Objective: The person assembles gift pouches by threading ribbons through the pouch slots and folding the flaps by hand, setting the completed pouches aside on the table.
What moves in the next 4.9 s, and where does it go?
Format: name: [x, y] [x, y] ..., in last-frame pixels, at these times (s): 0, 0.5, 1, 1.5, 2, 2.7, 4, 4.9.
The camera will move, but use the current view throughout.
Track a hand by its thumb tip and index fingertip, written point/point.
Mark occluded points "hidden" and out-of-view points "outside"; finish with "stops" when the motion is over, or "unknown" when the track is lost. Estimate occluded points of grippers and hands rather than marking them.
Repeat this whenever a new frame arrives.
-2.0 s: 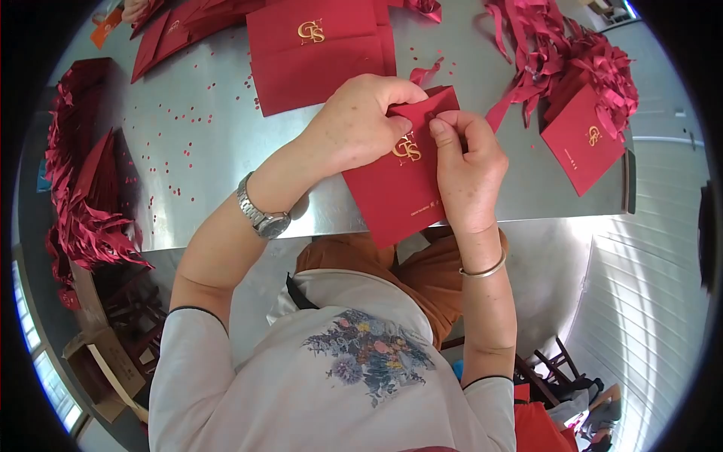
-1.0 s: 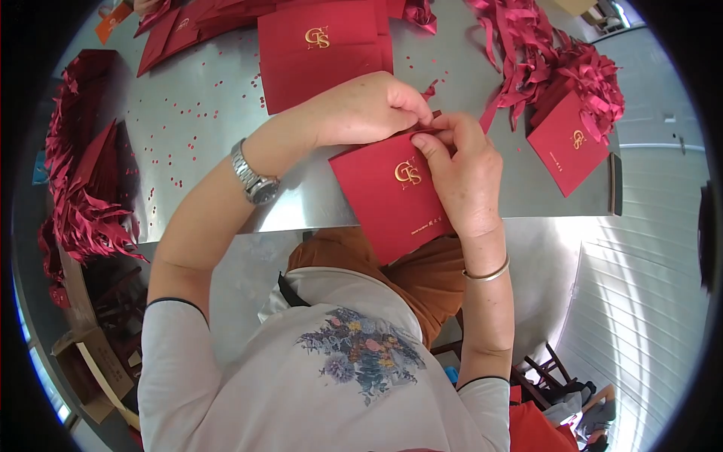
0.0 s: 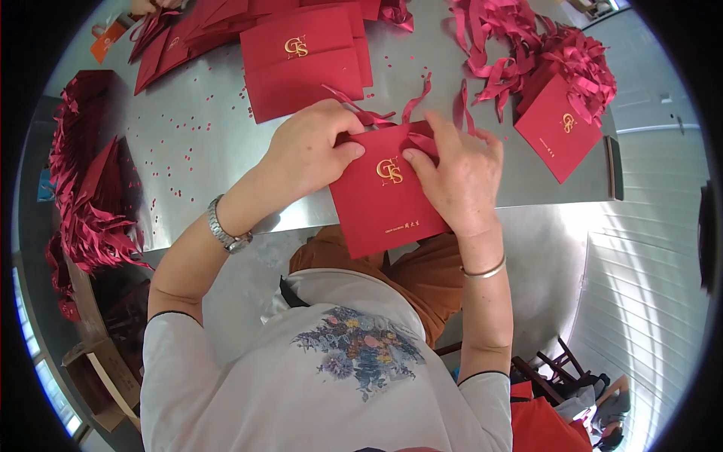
red paper gift pouch with gold logo: [386, 188] [392, 164] [408, 166] [410, 188] [413, 188] [410, 195] [446, 134] [446, 138]
red satin ribbon: [420, 140] [465, 162] [489, 167] [444, 140] [445, 144] [444, 142] [442, 118] [445, 117]
left hand: [356, 147]/[354, 134] [358, 121]/[358, 111] [374, 122]/[372, 111] [387, 147]/[389, 131] [381, 149]/[385, 142] [381, 147]/[389, 140] [386, 143]/[398, 135] [384, 146]/[387, 131]
right hand: [416, 150]/[430, 122] [521, 241]/[522, 207] [548, 261]/[544, 222] [409, 164]/[411, 154] [408, 163]/[413, 163] [410, 159]/[411, 161] [406, 147]/[416, 154] [412, 147]/[414, 152]

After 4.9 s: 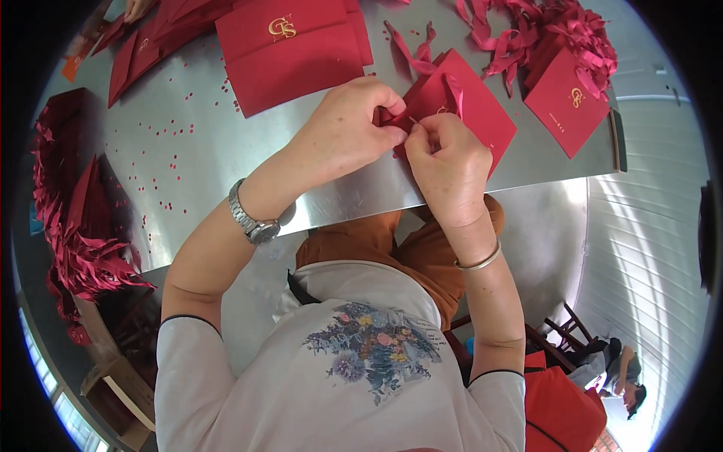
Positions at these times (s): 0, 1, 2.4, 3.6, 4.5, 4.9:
red paper gift pouch with gold logo: [458, 116] [454, 115] [430, 107] [500, 112] [558, 58] [564, 72]
red satin ribbon: [455, 94] [456, 93] [362, 99] [498, 76] [577, 43] [585, 57]
left hand: [390, 128]/[392, 111] [385, 118]/[394, 112] [269, 50]/[268, 48] [443, 104]/[443, 81] [462, 155]/[473, 144] [464, 158]/[477, 150]
right hand: [421, 128]/[423, 133] [412, 134]/[418, 136] [435, 174]/[455, 133] [530, 145]/[549, 126] [540, 89]/[583, 85] [550, 109]/[591, 105]

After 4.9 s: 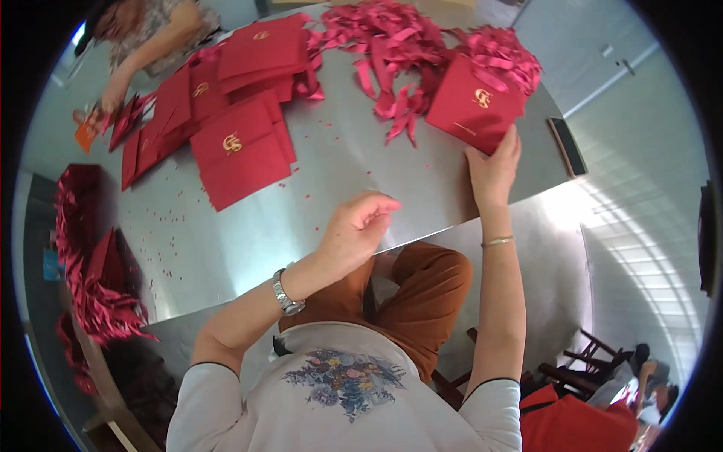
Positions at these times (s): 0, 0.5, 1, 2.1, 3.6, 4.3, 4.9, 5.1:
red paper gift pouch with gold logo: [239, 155] [239, 155] [275, 192] [308, 236] [305, 246] [313, 247] [317, 230] [326, 235]
red satin ribbon: hidden [385, 123] [362, 161] [359, 156] [370, 148] [374, 143] [305, 169] [318, 175]
left hand: [382, 220]/[392, 211] [234, 154]/[227, 133] [256, 163]/[250, 146] [301, 196]/[308, 179] [286, 204]/[286, 200] [307, 201]/[308, 199] [254, 142]/[260, 136] [264, 171]/[268, 154]
right hand: [473, 148]/[511, 124] [381, 149]/[381, 147] [324, 207]/[322, 200] [321, 184]/[326, 186] [303, 213]/[304, 198] [321, 208]/[326, 200] [331, 193]/[338, 185] [338, 197]/[345, 187]

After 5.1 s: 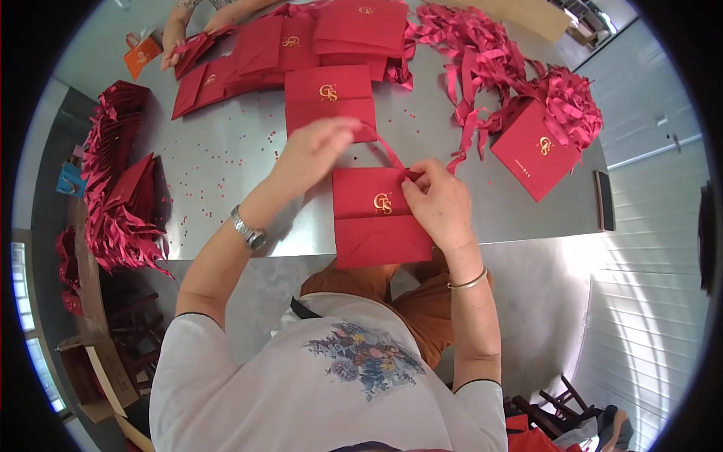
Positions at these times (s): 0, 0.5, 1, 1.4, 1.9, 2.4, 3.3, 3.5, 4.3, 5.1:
red paper gift pouch with gold logo: [383, 216] [391, 201] [382, 199] [381, 198] [393, 203] [395, 215] [390, 221] [392, 222] [389, 220] [394, 214]
red satin ribbon: [393, 158] [424, 173] [444, 194] [447, 188] [462, 195] [429, 182] [421, 178] [420, 181] [419, 182] [421, 173]
left hand: [346, 138]/[351, 122] [367, 166]/[362, 158] [358, 160]/[352, 152] [353, 160]/[349, 152] [355, 164]/[353, 156] [374, 178]/[378, 174] [367, 190]/[373, 183] [365, 190]/[368, 181] [364, 189]/[370, 182] [360, 188]/[365, 177]
right hand: [407, 184]/[414, 177] [430, 187]/[439, 168] [490, 246]/[492, 228] [492, 269]/[507, 224] [500, 237]/[497, 228] [398, 198]/[402, 201] [383, 199]/[389, 205] [384, 199]/[390, 205] [377, 198]/[386, 204] [377, 193]/[385, 202]

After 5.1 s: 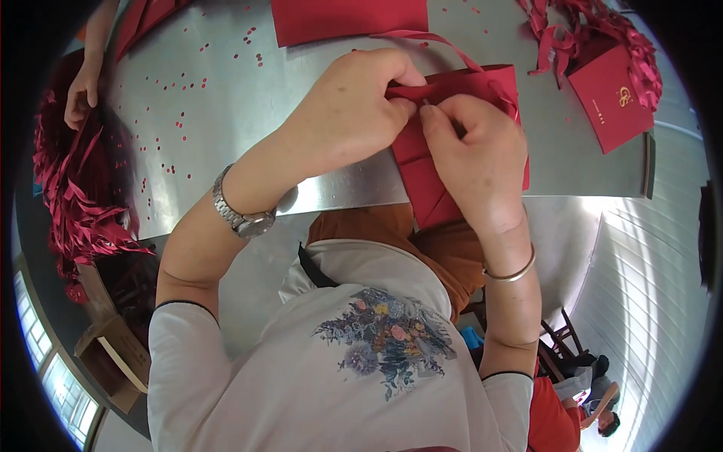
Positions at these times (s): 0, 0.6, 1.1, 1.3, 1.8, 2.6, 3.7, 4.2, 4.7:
red paper gift pouch with gold logo: [458, 147] [455, 149] [451, 147] [452, 148] [457, 148] [470, 117] [457, 137] [473, 108] [475, 101]
red satin ribbon: [503, 94] [497, 94] [493, 92] [494, 92] [473, 67] [499, 69] [481, 69] [482, 67] [489, 65]
left hand: [403, 102]/[410, 87] [409, 109]/[413, 98] [410, 108]/[412, 95] [409, 106]/[413, 92] [406, 104]/[425, 90] [414, 91]/[421, 81] [412, 93]/[417, 83] [406, 100]/[416, 87] [407, 98]/[407, 86]

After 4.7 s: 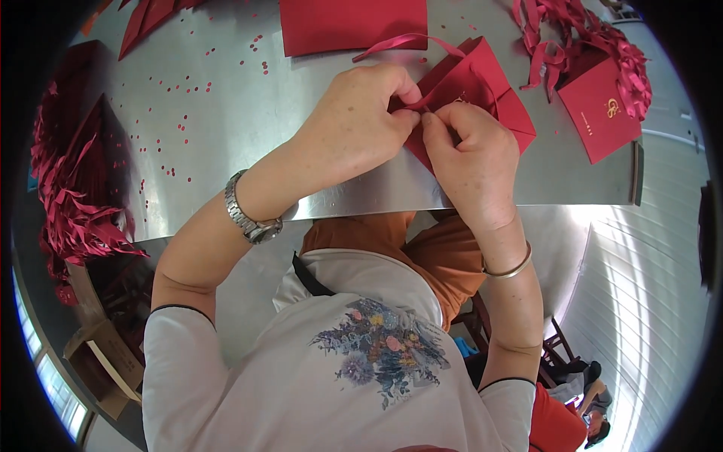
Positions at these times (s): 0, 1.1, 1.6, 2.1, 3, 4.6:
red paper gift pouch with gold logo: [469, 115] [472, 153] [481, 158] [476, 116] [456, 114] [399, 97]
red satin ribbon: [483, 81] [473, 87] [518, 127] [463, 80] [388, 82] [401, 15]
left hand: [405, 111]/[405, 100] [422, 112]/[437, 106] [424, 130]/[437, 129] [391, 93]/[401, 96] [301, 6]/[300, 3] [383, 27]/[374, 12]
right hand: [429, 118]/[440, 131] [433, 134]/[454, 112] [437, 152]/[467, 139] [425, 170]/[436, 135] [436, 174]/[474, 130] [475, 102]/[476, 93]

